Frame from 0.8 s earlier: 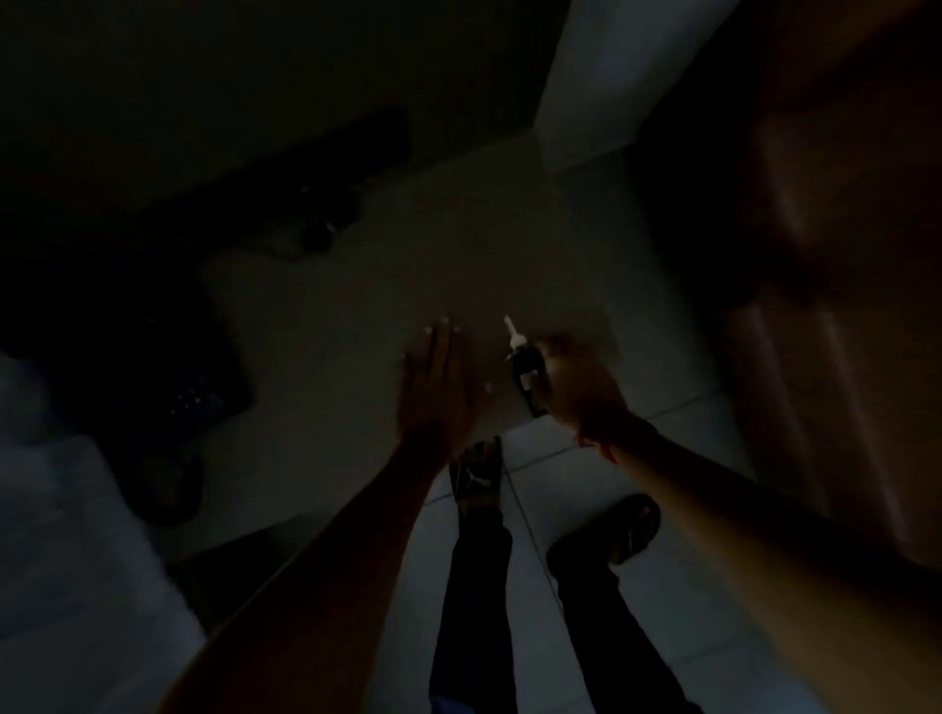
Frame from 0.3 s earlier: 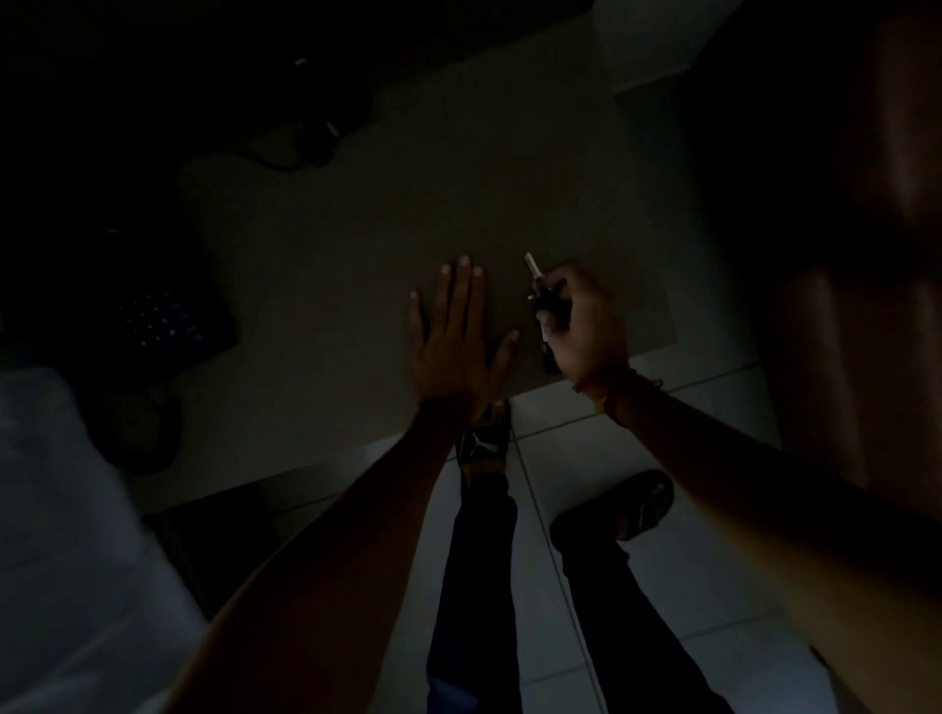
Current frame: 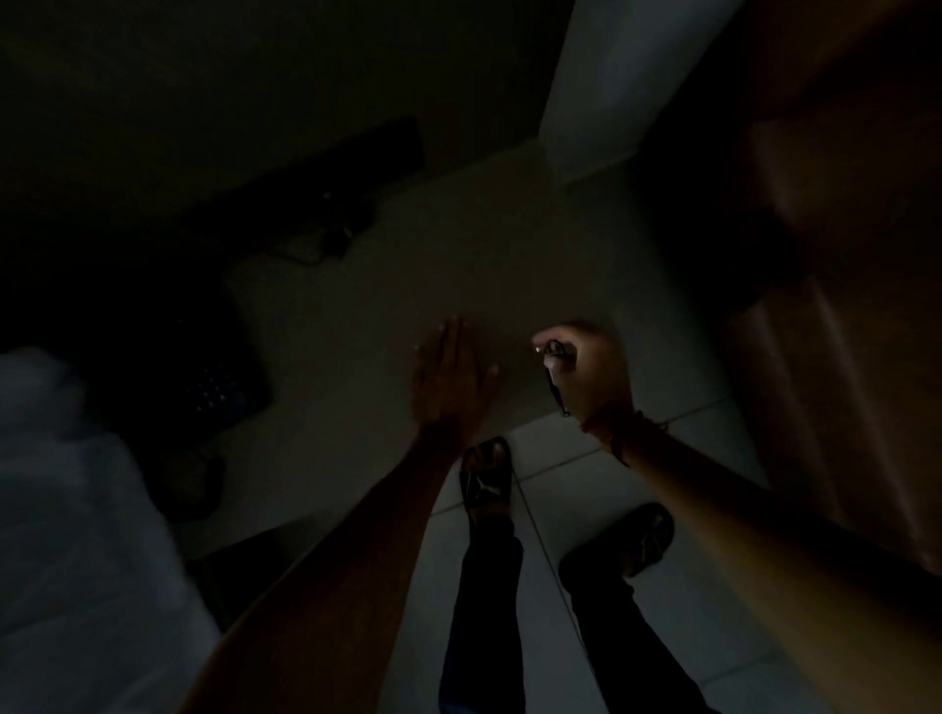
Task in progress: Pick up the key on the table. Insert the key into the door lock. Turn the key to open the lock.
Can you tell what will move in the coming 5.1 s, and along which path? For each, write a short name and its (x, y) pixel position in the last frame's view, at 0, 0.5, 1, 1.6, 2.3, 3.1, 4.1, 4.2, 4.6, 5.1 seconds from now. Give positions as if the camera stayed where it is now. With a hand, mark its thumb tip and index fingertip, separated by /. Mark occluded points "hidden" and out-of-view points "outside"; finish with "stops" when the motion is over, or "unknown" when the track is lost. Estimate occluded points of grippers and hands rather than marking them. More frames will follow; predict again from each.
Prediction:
left hand: (490, 364)/(459, 321) outside unknown

